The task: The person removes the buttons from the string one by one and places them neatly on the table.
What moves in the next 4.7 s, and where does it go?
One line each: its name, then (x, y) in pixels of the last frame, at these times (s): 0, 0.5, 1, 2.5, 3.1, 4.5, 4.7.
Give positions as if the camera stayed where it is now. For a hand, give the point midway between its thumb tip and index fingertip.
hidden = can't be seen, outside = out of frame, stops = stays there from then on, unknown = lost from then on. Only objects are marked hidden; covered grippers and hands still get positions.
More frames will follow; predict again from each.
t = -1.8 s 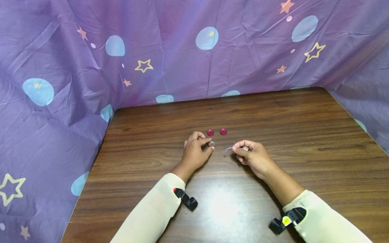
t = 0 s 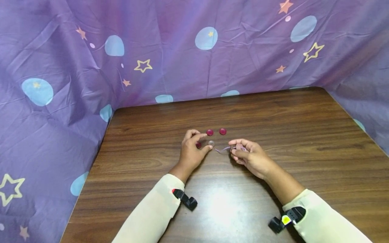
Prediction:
left hand: (214, 141) (214, 140) (217, 144) (225, 150) (227, 152) stops

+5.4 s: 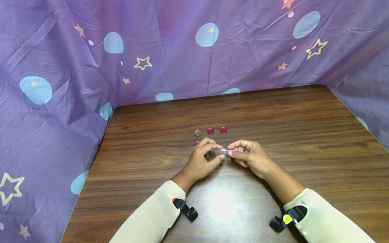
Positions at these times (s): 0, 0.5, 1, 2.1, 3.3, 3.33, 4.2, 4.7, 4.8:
lilac string with threaded buttons: (233, 150) (233, 150) (230, 149) (232, 141) (238, 140) (238, 140) (243, 137) stops
gray-brown button: (222, 151) (222, 151) (222, 151) (218, 144) (228, 138) stops
left hand: (227, 152) (227, 152) (227, 152) (223, 145) (233, 138) stops
right hand: (232, 151) (233, 151) (235, 150) (243, 141) (245, 139) (245, 139) (250, 137) stops

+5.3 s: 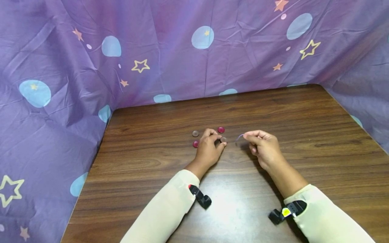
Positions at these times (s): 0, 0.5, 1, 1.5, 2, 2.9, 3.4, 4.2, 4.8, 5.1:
lilac string with threaded buttons: (241, 136) (247, 131) (249, 130) (251, 129) (252, 130) (250, 132) (248, 134) (245, 136) (239, 144) (235, 148)
light pink button: hidden hidden hidden hidden hidden hidden hidden (241, 135) (230, 143) (225, 148)
left hand: (228, 140) (228, 140) (229, 140) (229, 140) (229, 140) (230, 139) (231, 137) (231, 147) (226, 148) (225, 150)
right hand: (248, 135) (253, 132) (258, 130) (255, 128) (252, 128) (249, 131) (247, 132) (243, 136) (234, 144) (230, 149)

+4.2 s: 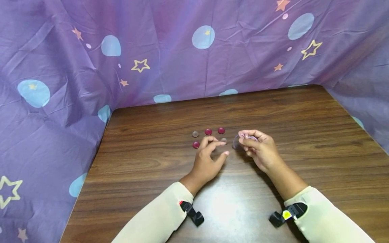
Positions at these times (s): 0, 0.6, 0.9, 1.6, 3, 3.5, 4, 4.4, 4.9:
lilac string with threaded buttons: (246, 137) (239, 144) (236, 149) (234, 151) (234, 152) (231, 153) (232, 154) (232, 154) (229, 154)
light pink button: (242, 136) (230, 143) (225, 148) (223, 151) (221, 154) (216, 156) (216, 157) (216, 158) (210, 158)
left hand: (231, 148) (226, 149) (226, 151) (226, 152) (226, 154) (222, 156) (222, 157) (222, 158) (216, 158)
right hand: (244, 137) (234, 145) (230, 150) (229, 152) (233, 154) (234, 155) (228, 157) stops

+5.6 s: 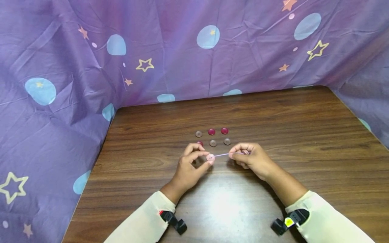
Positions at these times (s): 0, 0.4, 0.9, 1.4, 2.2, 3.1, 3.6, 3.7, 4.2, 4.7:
lilac string with threaded buttons: (230, 154) (230, 153) (238, 152) (236, 150) stops
light pink button: (210, 157) (210, 157) (202, 156) stops
left hand: (217, 158) (216, 158) (208, 155) (207, 155) (207, 154) stops

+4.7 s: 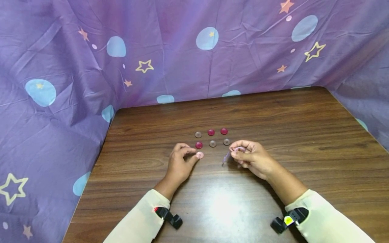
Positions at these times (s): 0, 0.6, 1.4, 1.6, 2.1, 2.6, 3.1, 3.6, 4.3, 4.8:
left hand: (205, 153) (202, 149) (214, 149) (218, 148) (226, 152) (227, 153) stops

